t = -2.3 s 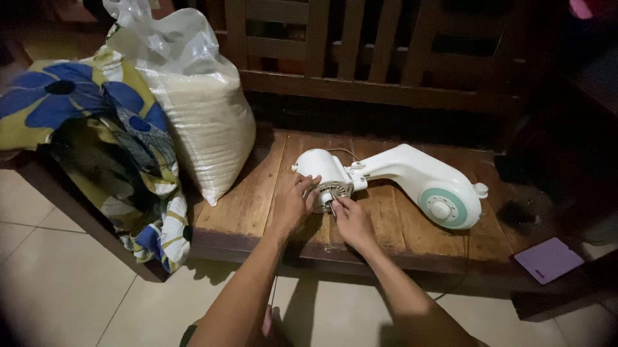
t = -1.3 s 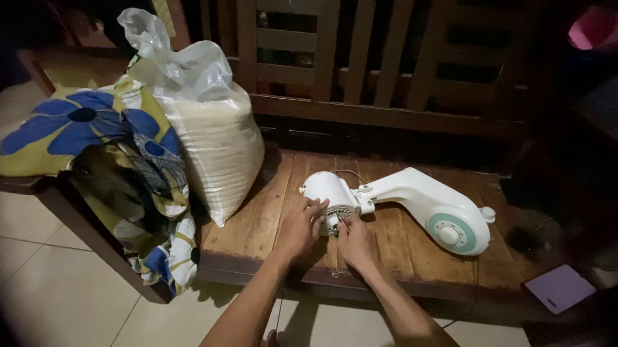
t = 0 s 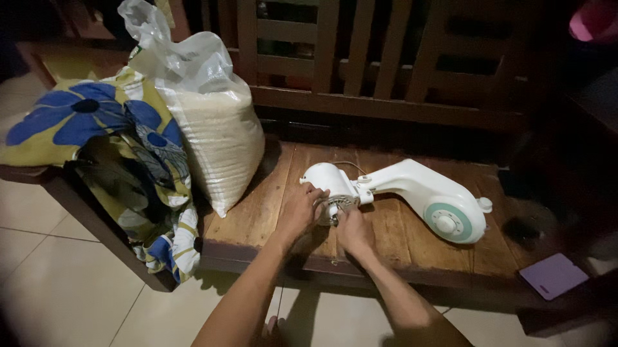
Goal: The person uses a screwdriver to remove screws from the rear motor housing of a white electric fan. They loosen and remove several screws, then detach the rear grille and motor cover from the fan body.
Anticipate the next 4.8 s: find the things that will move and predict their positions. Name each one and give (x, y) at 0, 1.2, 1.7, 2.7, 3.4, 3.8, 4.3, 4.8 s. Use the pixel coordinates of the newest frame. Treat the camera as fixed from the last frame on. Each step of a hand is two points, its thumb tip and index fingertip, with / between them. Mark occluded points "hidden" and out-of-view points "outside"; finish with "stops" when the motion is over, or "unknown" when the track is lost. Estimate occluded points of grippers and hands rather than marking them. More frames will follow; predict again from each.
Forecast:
left hand: (323, 202)/(326, 192) (340, 202)/(331, 174) stops

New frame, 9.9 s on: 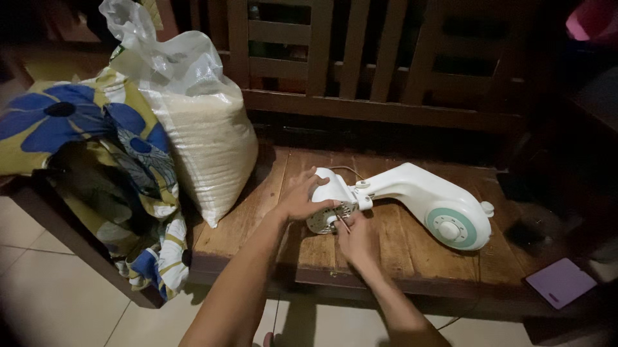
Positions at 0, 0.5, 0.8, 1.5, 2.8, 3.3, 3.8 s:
left hand: (336, 207)/(326, 179) (336, 207)/(326, 179) (336, 208)/(326, 178) (335, 206)/(326, 177) (323, 215)/(338, 201) (325, 219)/(336, 205) (316, 215)/(332, 207)
right hand: (339, 225)/(345, 229) (347, 223)/(344, 223) (346, 222)/(332, 227) (340, 218)/(345, 231) (340, 224)/(344, 238) (339, 222)/(345, 235) (339, 227)/(346, 220)

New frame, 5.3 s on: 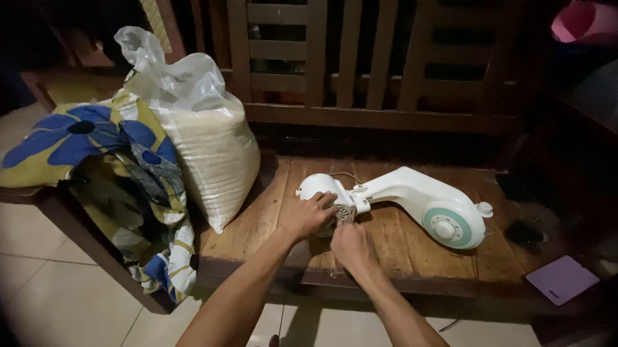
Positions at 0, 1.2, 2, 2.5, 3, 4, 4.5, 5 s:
thin metal screwdriver: (341, 221) (346, 231) (348, 229) (349, 229) (349, 229) (349, 231) (343, 226) (354, 232)
left hand: (326, 221)/(334, 208) (322, 220)/(324, 207) (272, 233)/(272, 227) (271, 234)/(267, 231) (320, 223)/(304, 185) (336, 208)/(332, 188) stops
right hand: (337, 225)/(342, 234) (344, 232)/(347, 231) (352, 232)/(349, 237) (353, 233)/(351, 236) (351, 233)/(351, 232) (353, 229)/(344, 231) (348, 229)/(341, 235) (355, 223)/(346, 224)

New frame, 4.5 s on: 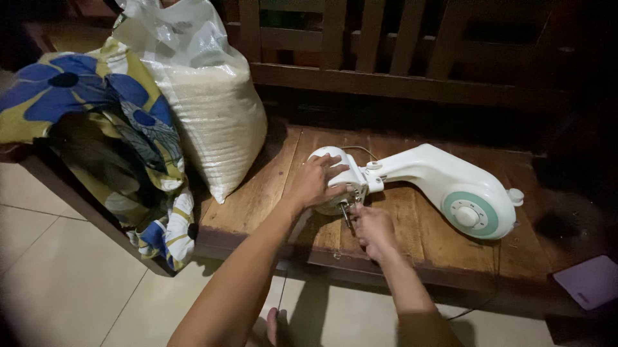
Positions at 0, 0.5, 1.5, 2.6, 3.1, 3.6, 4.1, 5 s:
thin metal screwdriver: (355, 207) (366, 215) (361, 206) (365, 212) (363, 207) (369, 215) (364, 212) (366, 211)
right hand: (360, 211)/(353, 216) (369, 206)/(359, 206) (361, 216)/(364, 217) (367, 207)/(368, 215) (365, 211)/(359, 223) (368, 208)/(368, 219) (367, 209)/(361, 212) (371, 207)/(359, 210)

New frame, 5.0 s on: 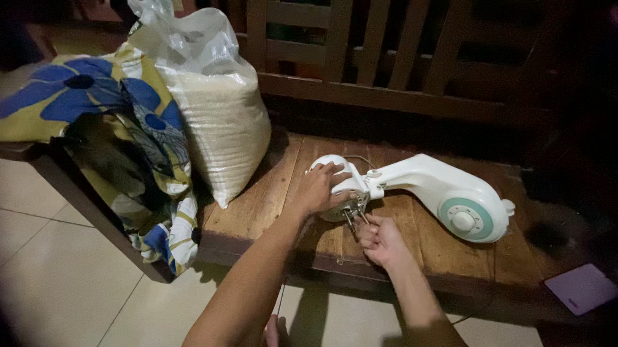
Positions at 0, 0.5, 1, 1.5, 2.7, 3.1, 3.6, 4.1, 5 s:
right hand: (369, 214)/(357, 217) (358, 214)/(362, 215) (362, 218)/(365, 231) (365, 215)/(359, 233) (366, 222)/(356, 232) (359, 224)/(363, 232) (361, 220)/(354, 228) (363, 214)/(361, 236) (356, 217)/(364, 226)

